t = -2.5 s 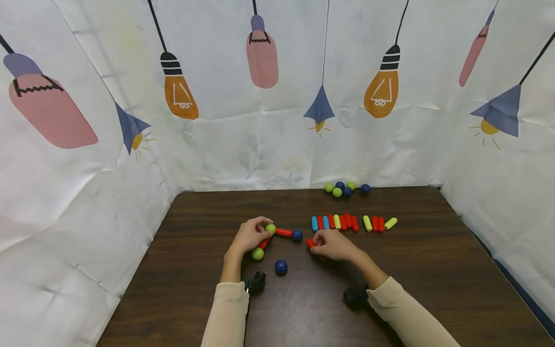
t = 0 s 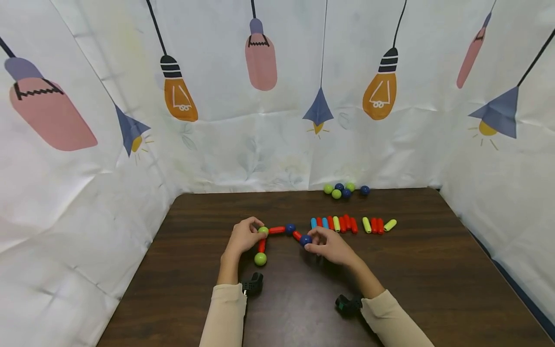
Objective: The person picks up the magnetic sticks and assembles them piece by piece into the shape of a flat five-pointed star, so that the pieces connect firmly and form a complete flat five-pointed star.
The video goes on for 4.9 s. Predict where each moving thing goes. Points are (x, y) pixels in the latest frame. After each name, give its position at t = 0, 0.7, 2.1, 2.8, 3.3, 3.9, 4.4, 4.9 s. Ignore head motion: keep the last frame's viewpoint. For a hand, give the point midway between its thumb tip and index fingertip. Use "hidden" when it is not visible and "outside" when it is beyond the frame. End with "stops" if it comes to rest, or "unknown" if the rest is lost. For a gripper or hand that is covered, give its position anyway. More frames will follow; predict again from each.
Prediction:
green magnetic ball: (260, 259) (268, 268) (273, 275) (271, 274) (274, 267) stops
red magnetic stick: (262, 246) (262, 254) (266, 262) (265, 261) (263, 257) (261, 258) (263, 262) (263, 262)
green magnetic ball: (264, 231) hidden hidden hidden hidden (247, 253) (249, 258) (249, 258)
red magnetic stick: (277, 230) (272, 234) hidden hidden hidden (254, 243) stops
dark blue magnetic ball: (290, 228) (282, 229) (285, 233) (284, 234) (273, 227) (259, 228) stops
red magnetic stick: (297, 236) (294, 233) (298, 239) (297, 239) (286, 229) (274, 225) stops
dark blue magnetic ball: (306, 241) (308, 243) (312, 243) (311, 244) (299, 231) (287, 223) stops
left hand: (256, 232) (264, 227) (278, 236) (277, 235) (265, 227) (253, 229) stops
right hand: (298, 246) (299, 246) (304, 247) (303, 247) (302, 248) (343, 221) (386, 214) (383, 226)

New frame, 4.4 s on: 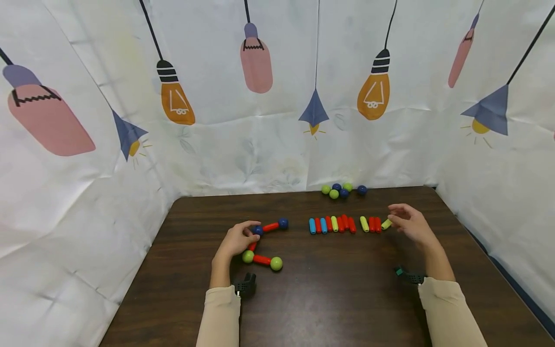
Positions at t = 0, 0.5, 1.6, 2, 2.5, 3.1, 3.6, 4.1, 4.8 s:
yellow-green magnetic stick: (387, 224) (387, 224) (393, 230) (374, 225) (334, 235) (296, 241) (289, 238) stops
right hand: (383, 213) (381, 225) (387, 233) (367, 227) (324, 233) (286, 240) (280, 236) stops

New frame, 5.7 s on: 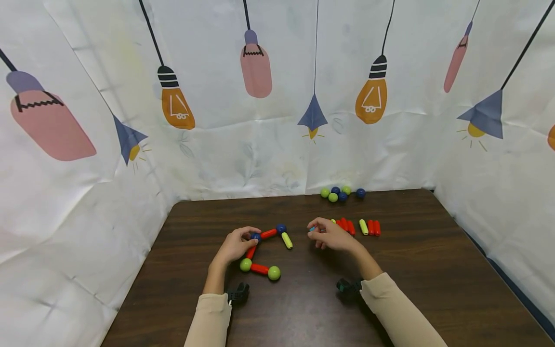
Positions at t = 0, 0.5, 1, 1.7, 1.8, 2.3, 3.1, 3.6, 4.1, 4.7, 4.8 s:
green magnetic ball: (245, 265) (245, 272) (249, 282) stops
red magnetic stick: (251, 252) (247, 258) (245, 267) stops
dark blue magnetic ball: (256, 237) (249, 242) (243, 252) stops
red magnetic stick: (269, 233) (260, 237) (250, 242) hidden hidden hidden (250, 249) stops
dark blue magnetic ball: (282, 228) (272, 229) (257, 232) stops
yellow-green magnetic stick: (287, 240) (280, 239) (269, 237) stops
dark blue magnetic ball: (343, 197) (343, 197) (343, 197) (343, 197) (343, 197) (343, 197) (343, 197) (347, 201) (350, 204) stops
left hand: (250, 239) (242, 245) (234, 250) (253, 237) stops
right hand: (301, 233) (333, 221) (346, 217) (347, 215) (347, 215) (343, 205) (334, 197) (338, 204) stops

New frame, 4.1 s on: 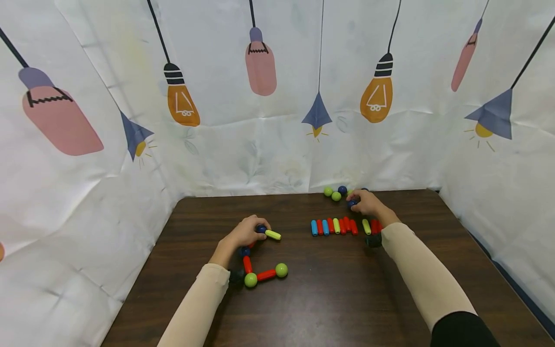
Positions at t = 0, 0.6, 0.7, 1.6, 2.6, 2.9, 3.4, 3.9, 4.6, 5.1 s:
dark blue magnetic ball: (353, 203) (355, 203) (355, 203) (333, 212) (287, 241) stops
right hand: (343, 205) (345, 205) (345, 205) (322, 213) (277, 244) (279, 244) (311, 235) (373, 220) (373, 223) (380, 230)

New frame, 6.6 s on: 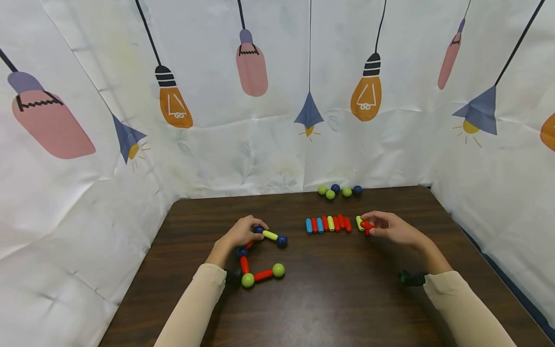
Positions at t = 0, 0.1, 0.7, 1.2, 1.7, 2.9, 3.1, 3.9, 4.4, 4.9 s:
green magnetic ball: (278, 270) (278, 270) (278, 270) (278, 270) (278, 270) (280, 269) (282, 269) (289, 269) stops
red magnetic stick: (264, 275) (264, 275) (264, 275) (264, 275) (264, 275) (270, 270) (273, 270) (279, 268) (280, 269) (274, 273)
red magnetic stick: (368, 227) (363, 225) (314, 243) (292, 247) (290, 248) (290, 251) (290, 252) (285, 254) stops
left hand: (257, 235) (257, 236) (257, 236) (257, 236) (259, 236) (268, 276) (271, 277) (277, 277) (277, 277) (265, 259)
right hand: (359, 226) (354, 225) (305, 245) (282, 250) (282, 249) (282, 248) (282, 249) (278, 253) (277, 254) (281, 253)

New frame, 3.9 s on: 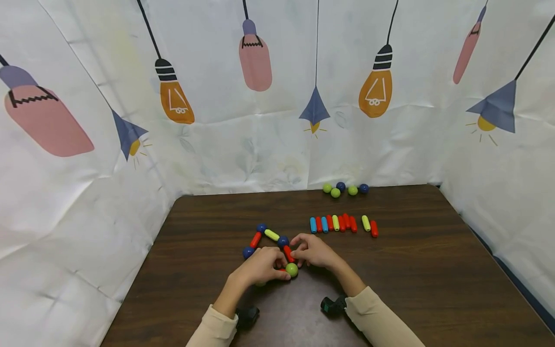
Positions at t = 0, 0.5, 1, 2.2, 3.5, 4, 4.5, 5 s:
green magnetic ball: (292, 270) (293, 270) (293, 270) (302, 279) (283, 279) (277, 273) (284, 270) (285, 269)
red magnetic stick: (283, 269) (283, 270) (277, 274) (285, 279) (268, 276) (261, 272) (269, 270) (270, 269)
green magnetic ball: hidden hidden (262, 279) (269, 279) (252, 274) (245, 272) (253, 270) (254, 269)
red magnetic stick: hidden hidden hidden (267, 264) (253, 260) (245, 258) (251, 256) (252, 256)
dark blue magnetic ball: (248, 253) (249, 253) hidden (265, 248) (252, 243) (244, 241) stops
red magnetic stick: (256, 240) (257, 237) (257, 237) (274, 240) (266, 237) (256, 235) (260, 234) (260, 232)
dark blue magnetic ball: (262, 227) (261, 228) (261, 228) (282, 229) (277, 230) (266, 227) (270, 225) (270, 224)
yellow-green magnetic stick: (271, 235) (272, 235) (272, 235) (290, 237) (284, 239) (274, 235) (279, 232) (279, 232)
dark blue magnetic ball: (283, 242) (282, 243) (282, 242) (300, 248) (294, 249) (285, 245) (289, 241) (290, 240)
red magnetic stick: (289, 254) (288, 255) (287, 256) (301, 264) (289, 263) (282, 257) (286, 254) (288, 253)
left hand: (280, 278) (280, 278) (268, 259) (265, 246) (251, 244) (239, 244) (244, 243) (245, 243)
right hand: (282, 253) (281, 255) (285, 253) (286, 254) (284, 251) (306, 231) (350, 217) (369, 221)

